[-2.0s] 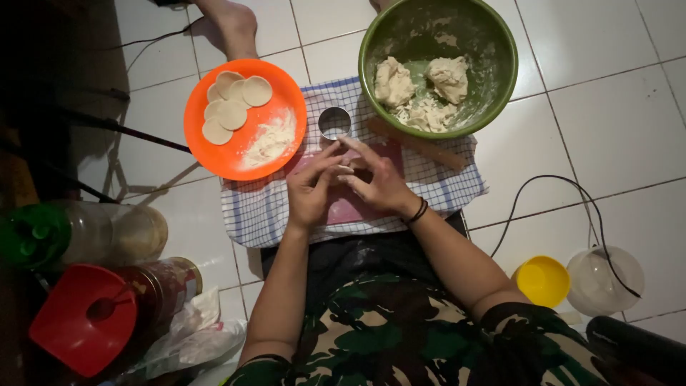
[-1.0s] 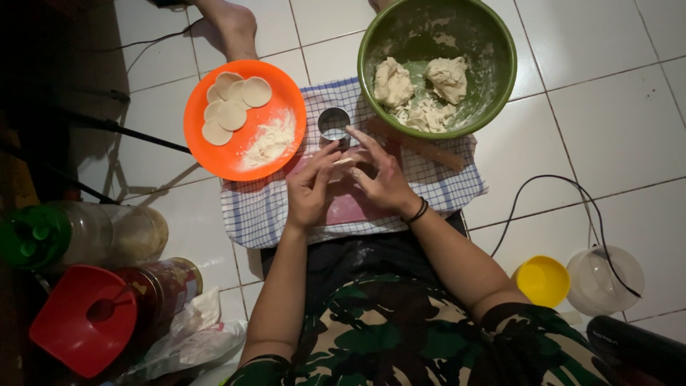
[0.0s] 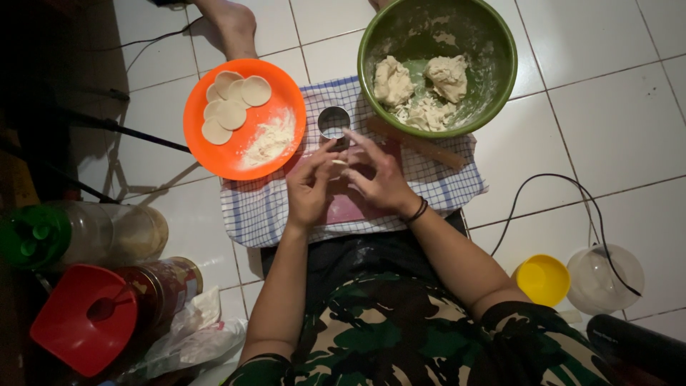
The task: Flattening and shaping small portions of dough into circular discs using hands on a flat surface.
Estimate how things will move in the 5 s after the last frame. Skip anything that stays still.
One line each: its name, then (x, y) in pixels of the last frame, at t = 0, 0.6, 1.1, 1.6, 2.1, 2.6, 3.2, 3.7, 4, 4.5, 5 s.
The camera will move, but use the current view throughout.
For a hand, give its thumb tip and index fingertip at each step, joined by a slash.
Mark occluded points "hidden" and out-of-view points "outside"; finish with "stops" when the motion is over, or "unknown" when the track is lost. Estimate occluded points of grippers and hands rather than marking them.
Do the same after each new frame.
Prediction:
small flat dough disc: (339, 163) (342, 169) (335, 163) (317, 157) (319, 158) (320, 156) (321, 166) (327, 171) (335, 172) (338, 173) (337, 163)
left hand: (335, 163)/(341, 155) (338, 165)/(345, 161) (331, 159)/(335, 151) (320, 155)/(316, 141) (328, 157)/(321, 142) (326, 157)/(323, 138) (334, 160)/(330, 156) (330, 161)/(330, 162) (337, 169)/(334, 163) (338, 169)/(338, 160) (340, 163)/(335, 144)
right hand: (342, 174)/(342, 130) (338, 181)/(338, 137) (334, 188)/(335, 137) (357, 162)/(351, 139) (351, 163)/(352, 161) (348, 169)/(349, 177) (352, 160)/(349, 167) (335, 180)/(335, 158) (338, 182)/(336, 172) (338, 185)/(339, 179) (339, 168)/(342, 165)

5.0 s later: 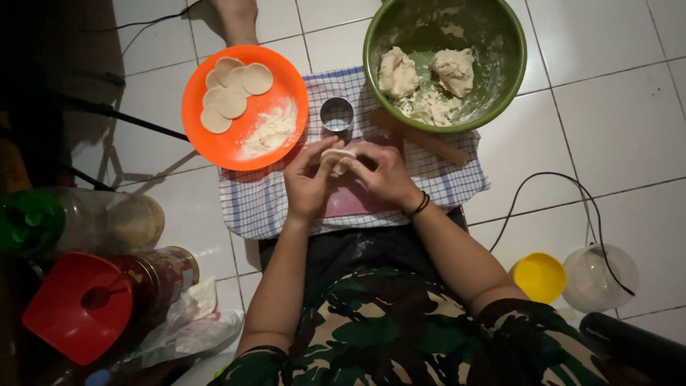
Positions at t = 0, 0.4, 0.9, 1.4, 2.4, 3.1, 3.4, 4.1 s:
left hand: (341, 157)/(336, 139) (334, 157)/(337, 150) (332, 157)/(337, 141) (341, 163)/(340, 155) (340, 166)/(341, 159) (334, 160)/(343, 157) (332, 158)/(343, 157) (339, 164)/(342, 168)
right hand: (340, 162)/(343, 160) (339, 174)/(340, 164) (342, 164)/(341, 156) (345, 170)/(343, 161) (340, 181)/(341, 171) (341, 178)/(344, 171) (342, 176)/(343, 171) (338, 180)/(338, 173)

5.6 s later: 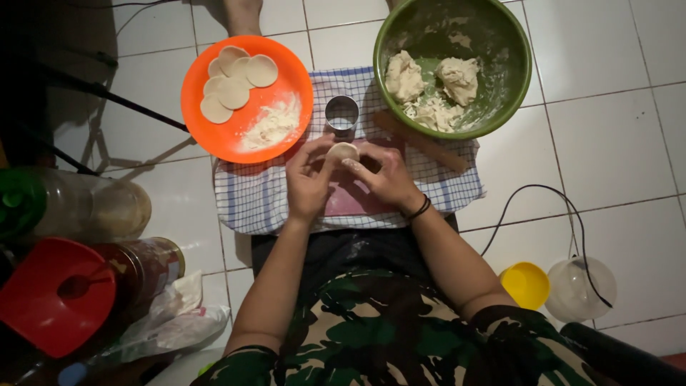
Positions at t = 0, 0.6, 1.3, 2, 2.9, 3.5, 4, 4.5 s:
left hand: (341, 154)/(335, 142) (343, 159)/(350, 144) (343, 153)/(338, 147) (352, 161)/(346, 149) (335, 155)/(336, 140) (348, 161)/(339, 140) (347, 153)/(341, 142) (353, 159)/(346, 145)
right hand: (343, 165)/(347, 162) (348, 171)/(350, 166) (349, 161)/(352, 157) (351, 156)/(350, 155) (350, 167)/(349, 146) (354, 158)/(353, 147) (357, 156)/(356, 151) (361, 150)/(359, 144)

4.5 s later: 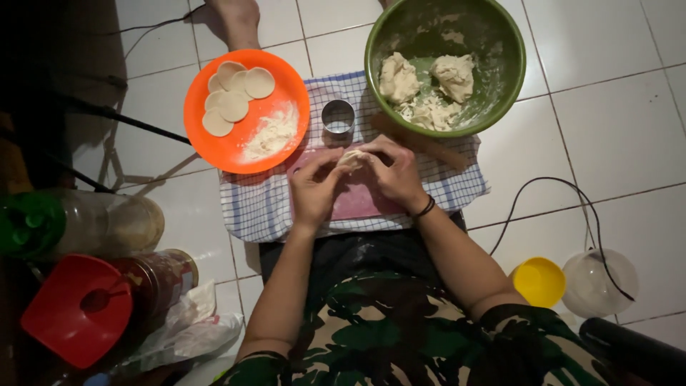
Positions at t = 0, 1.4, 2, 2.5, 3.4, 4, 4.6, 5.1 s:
left hand: (351, 165)/(343, 152) (355, 167)/(350, 162) (361, 170)/(355, 160) (348, 161)/(348, 160) (350, 173)/(344, 167) (350, 164)/(343, 159) stops
right hand: (358, 156)/(356, 150) (352, 175)/(344, 150) (350, 182)/(338, 147) (345, 181)/(338, 144) (356, 167)/(357, 165) (347, 171)/(344, 154) (354, 176)/(345, 135) (348, 171)/(341, 143)

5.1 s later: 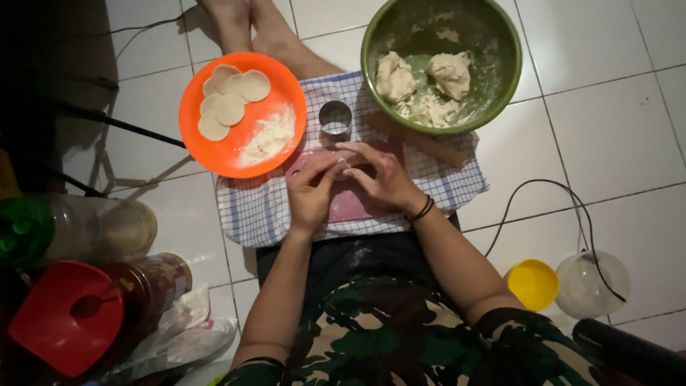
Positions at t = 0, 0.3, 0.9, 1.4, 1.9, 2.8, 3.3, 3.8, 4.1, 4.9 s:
left hand: (345, 166)/(342, 158) (346, 165)/(342, 159) (344, 162)/(343, 155) (347, 164)/(343, 150) (356, 173)/(349, 162) (354, 162)/(342, 154) (355, 169)/(345, 151) (360, 177)/(350, 151) (359, 175)/(353, 159) (355, 173)/(350, 154)
right hand: (343, 174)/(336, 145) (342, 175)/(335, 150) (346, 169)/(345, 148) (348, 164)/(344, 158) (355, 161)/(355, 159) (351, 164)/(347, 149) (353, 162)/(348, 151) (354, 161)/(352, 156) stops

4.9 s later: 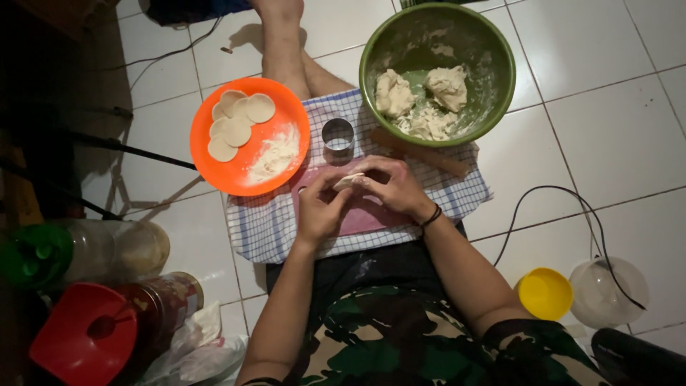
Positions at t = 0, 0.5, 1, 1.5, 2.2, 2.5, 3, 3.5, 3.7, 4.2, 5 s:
small flat dough disc: (349, 181) (347, 177) (346, 179) (354, 166) (340, 174) (344, 180) (339, 175) (344, 184) (342, 183) (345, 183) (350, 183)
left hand: (357, 189)/(351, 172) (354, 187)/(343, 160) (355, 192)/(338, 156) (340, 180)/(336, 162) (338, 174)/(332, 163) (342, 181)/(339, 179) (347, 179)/(329, 157) (346, 179)/(343, 175) (348, 178)/(342, 167) (348, 178)/(343, 168) (352, 183)/(347, 177)

